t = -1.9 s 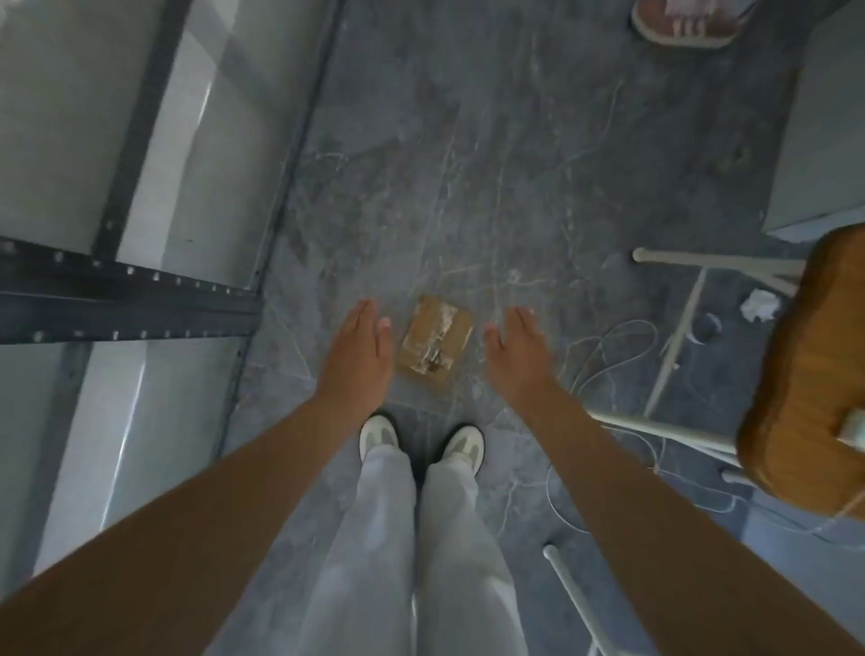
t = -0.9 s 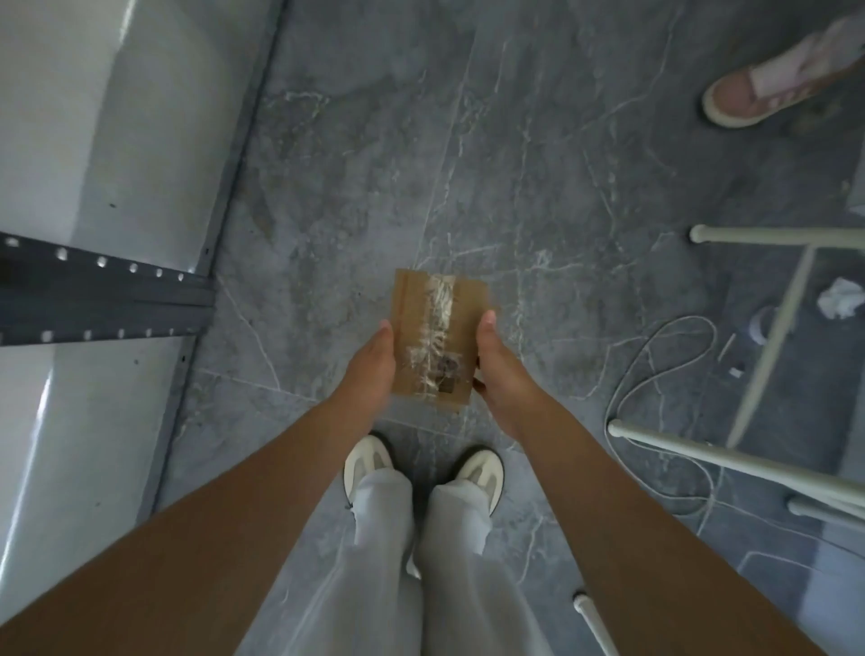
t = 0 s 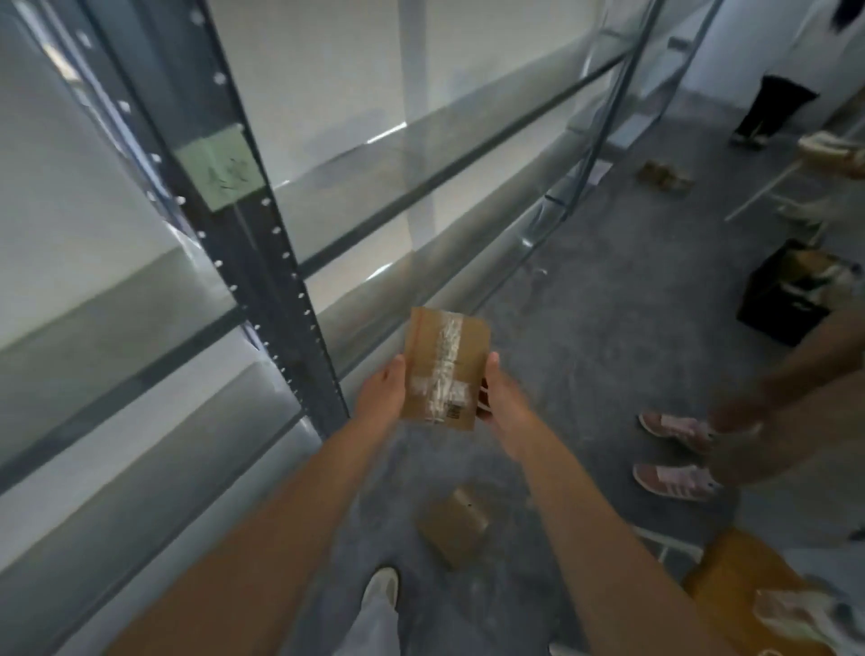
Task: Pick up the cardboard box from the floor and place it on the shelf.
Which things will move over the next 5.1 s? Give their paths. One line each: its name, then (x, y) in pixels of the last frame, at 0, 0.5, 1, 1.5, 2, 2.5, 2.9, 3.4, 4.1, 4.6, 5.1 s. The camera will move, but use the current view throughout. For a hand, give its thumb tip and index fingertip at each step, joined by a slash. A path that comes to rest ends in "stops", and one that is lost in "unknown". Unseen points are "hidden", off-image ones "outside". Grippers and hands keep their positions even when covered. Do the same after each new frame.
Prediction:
taped cardboard box with green note: (445, 368) (229, 431) hidden hidden hidden hidden hidden hidden hidden hidden hidden
left hand: (397, 354)/(409, 369) (109, 472)/(187, 439) unknown
right hand: (491, 352)/(462, 360) (318, 348)/(290, 314) outside unknown

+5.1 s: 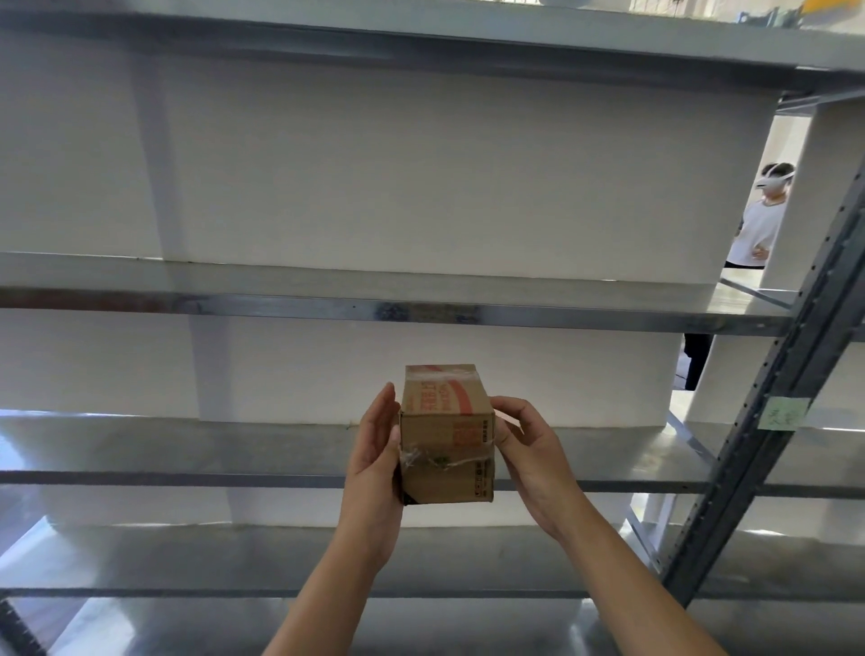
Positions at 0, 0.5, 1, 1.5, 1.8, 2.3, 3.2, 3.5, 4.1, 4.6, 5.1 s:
taped cardboard box with green note: (446, 434) (441, 413) (413, 407) (404, 407) (401, 410) (427, 419) (437, 398) (443, 398) (420, 399) (400, 393) (407, 388)
left hand: (393, 429)/(393, 387) (395, 430)/(390, 381) (359, 411)/(379, 386) (369, 422)/(380, 400) (354, 425)/(376, 410) (368, 424)/(406, 414) (411, 450)/(389, 399) (401, 434)/(391, 395) (354, 399)/(356, 413) (328, 406)/(339, 392) (324, 405)/(344, 382)
right hand: (485, 417)/(482, 403) (490, 398)/(472, 389) (452, 408)/(450, 376) (431, 423)/(438, 377) (438, 426)/(449, 379) (427, 428)/(449, 370) (452, 379)/(473, 356) (460, 386)/(481, 361) (503, 379)/(474, 379) (473, 385)/(458, 360) (482, 386)/(463, 363)

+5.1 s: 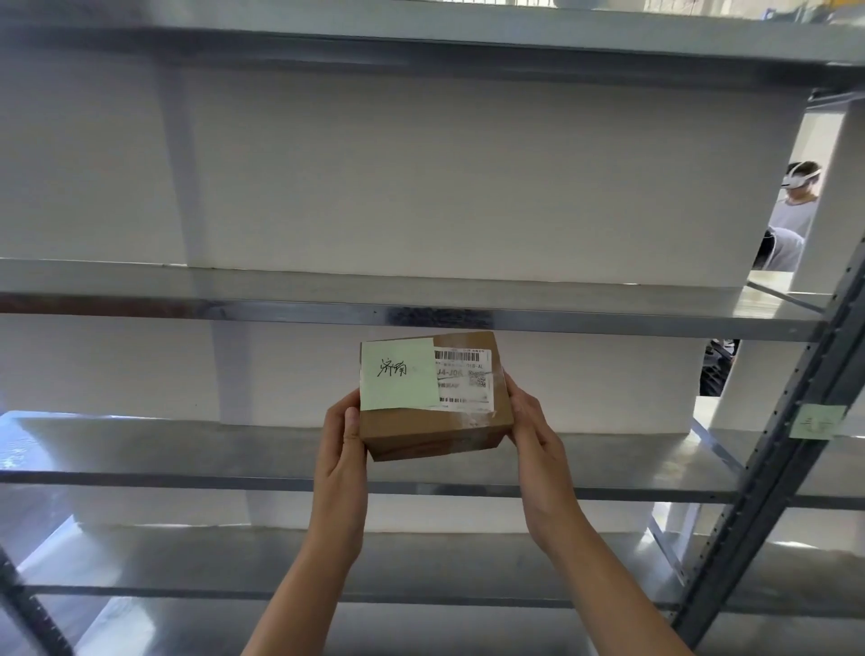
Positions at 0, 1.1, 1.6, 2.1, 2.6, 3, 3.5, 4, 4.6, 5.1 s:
taped cardboard box with green note: (434, 395) (171, 432) outside outside outside outside outside outside outside outside
left hand: (351, 412)/(370, 389) (42, 495)/(58, 444) outside outside outside outside outside outside outside outside
right hand: (510, 394)/(491, 371) (266, 406)/(246, 386) (66, 400)/(24, 392) outside outside outside outside outside outside outside

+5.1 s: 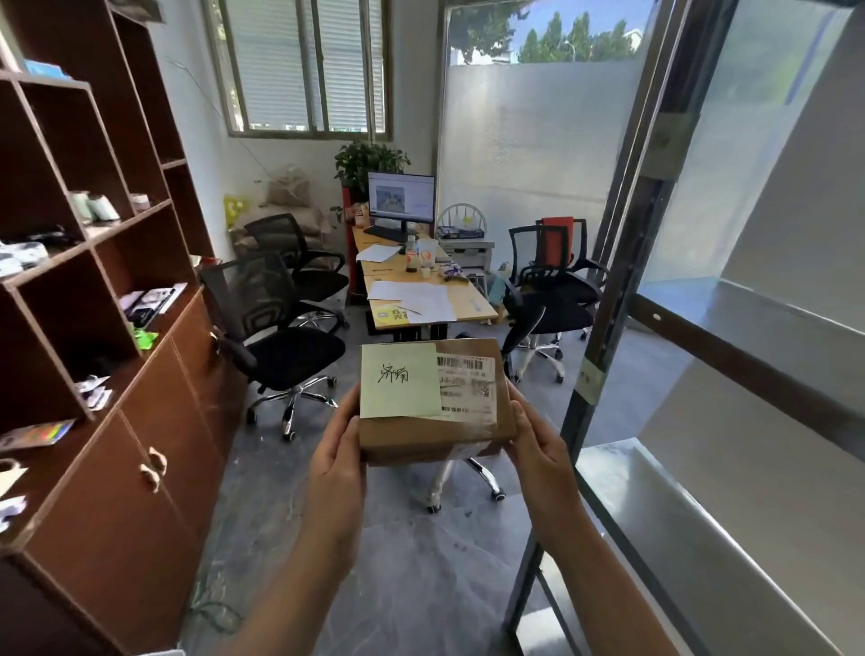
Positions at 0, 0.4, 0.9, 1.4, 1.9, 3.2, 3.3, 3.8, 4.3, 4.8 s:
taped cardboard box with green note: (435, 402) (401, 355) (376, 328) (424, 324) (447, 298) (533, 377) (539, 387) (556, 410) (575, 426) (622, 461)
left hand: (358, 420)/(370, 384) (329, 361)/(336, 331) (321, 328)/(328, 306) (377, 325)/(390, 307) (403, 298)/(414, 281) (505, 380)/(523, 373) (511, 390)/(529, 382) (532, 409)/(551, 401) (546, 418)/(567, 413) (588, 448)/(610, 447)
right hand: (515, 409)/(496, 379) (466, 368)/(457, 342) (430, 343)/(424, 320) (473, 337)/(468, 318) (491, 308)/(486, 289) (569, 414)/(571, 400) (573, 428)/(578, 416) (590, 461)/(596, 448) (609, 477)/(614, 465) (660, 523)/(664, 507)

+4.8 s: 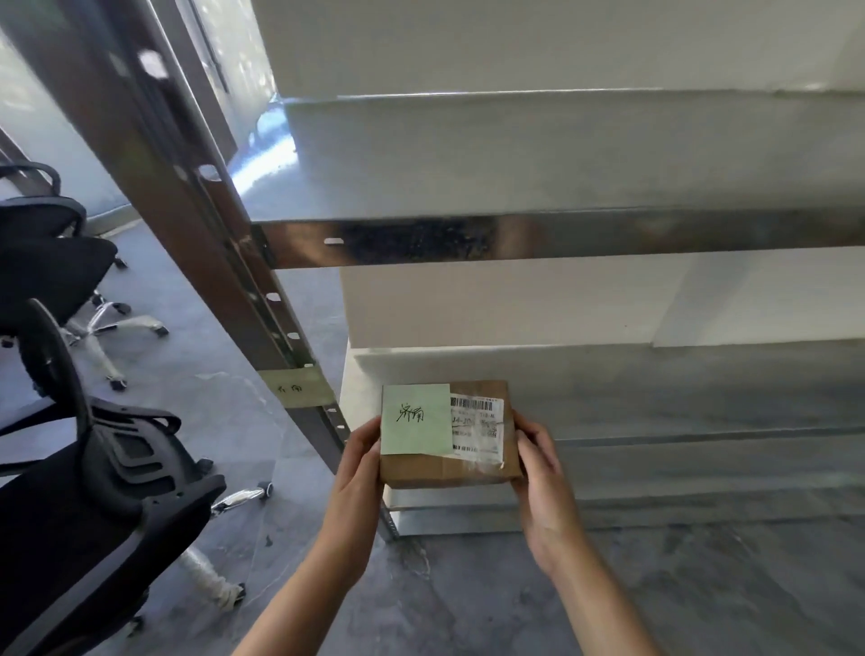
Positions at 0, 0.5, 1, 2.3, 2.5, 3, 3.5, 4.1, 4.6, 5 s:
taped cardboard box with green note: (447, 433) (455, 397) (465, 390) (458, 446) (458, 446) (458, 446) hidden hidden hidden hidden
left hand: (383, 448)/(397, 419) (394, 409)/(405, 383) (407, 404)/(420, 380) (458, 355)/(463, 311) (555, 389)/(555, 313) outside outside outside outside outside
right hand: (512, 433)/(500, 416) (508, 392)/(500, 379) (512, 385)/(504, 374) (574, 347)/(600, 307) (603, 355)/(662, 300) outside outside outside outside outside

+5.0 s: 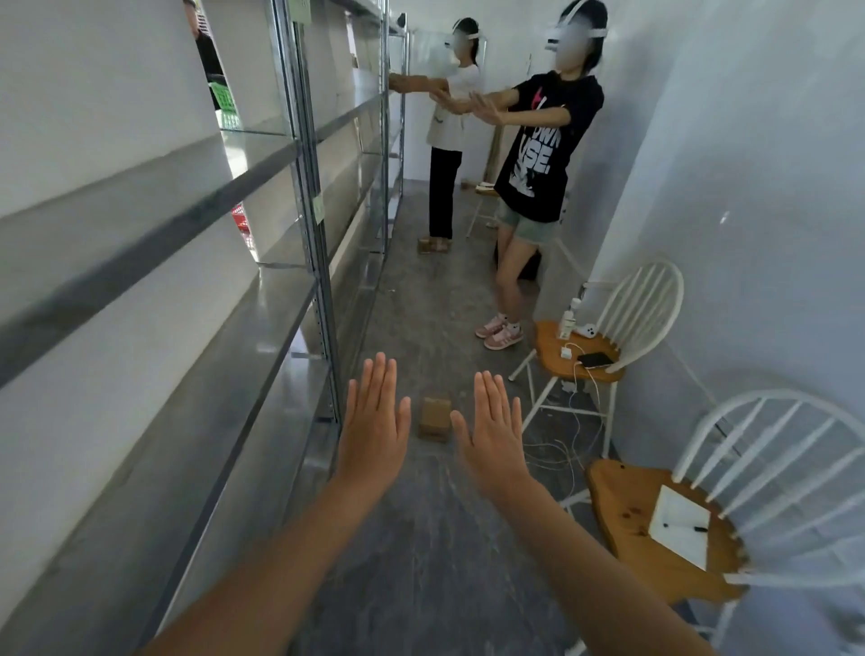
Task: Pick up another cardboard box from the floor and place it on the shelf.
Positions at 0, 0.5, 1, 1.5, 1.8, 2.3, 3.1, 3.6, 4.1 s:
left hand: (402, 397)/(387, 361) (382, 360)/(373, 331) (407, 315)/(393, 294) (462, 280)/(452, 258) (464, 279)/(453, 262) (453, 267)/(444, 255) (429, 271)/(423, 265) (446, 272)/(438, 265) (432, 312)/(426, 310)
right hand: (457, 408)/(483, 371) (434, 370)/(460, 344) (448, 329)/(467, 314) (487, 294)/(501, 280) (491, 295)/(504, 283) (477, 283)/(489, 273) (453, 281)/(463, 275) (466, 293)/(471, 288) (462, 328)/(464, 324)

